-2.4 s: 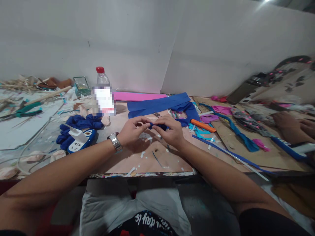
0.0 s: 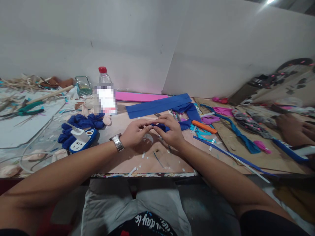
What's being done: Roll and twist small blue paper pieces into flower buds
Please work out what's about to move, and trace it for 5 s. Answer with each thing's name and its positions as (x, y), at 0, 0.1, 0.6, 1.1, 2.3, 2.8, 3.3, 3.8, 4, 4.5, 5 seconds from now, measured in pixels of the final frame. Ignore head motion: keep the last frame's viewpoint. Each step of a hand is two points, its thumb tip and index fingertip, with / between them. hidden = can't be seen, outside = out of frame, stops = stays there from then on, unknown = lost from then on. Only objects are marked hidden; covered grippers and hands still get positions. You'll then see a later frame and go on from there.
left hand: (155, 126)/(158, 124) (155, 126)/(158, 124) (155, 128)/(155, 123) (154, 124)/(150, 127) (153, 122)/(149, 126) (155, 127)/(152, 130) (153, 126)/(150, 125) (154, 126)/(152, 123) (153, 125)/(152, 122) (153, 126)/(152, 125) (152, 126)/(151, 125)

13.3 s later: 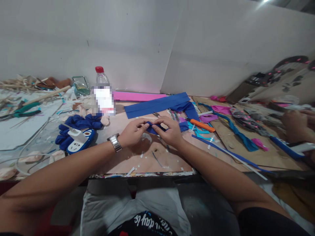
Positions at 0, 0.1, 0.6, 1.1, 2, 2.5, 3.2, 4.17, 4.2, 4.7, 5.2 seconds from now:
left hand: (151, 124)/(154, 124) (151, 124)/(155, 125) (152, 125)/(158, 124) (152, 126)/(157, 125) (154, 128)/(152, 132) (153, 127)/(150, 120) (150, 124)/(149, 122) (149, 123)/(149, 122) (149, 123)/(149, 121) (149, 122)/(149, 123) (153, 126)/(151, 124)
right hand: (153, 125)/(153, 126) (153, 125)/(154, 126) (152, 126)/(149, 124) (152, 126)/(147, 123) (155, 125)/(152, 123) (152, 127)/(149, 125) (151, 126)/(152, 127) (152, 126)/(153, 125) (152, 127)/(153, 125) (152, 126)/(153, 126) (152, 126)/(153, 127)

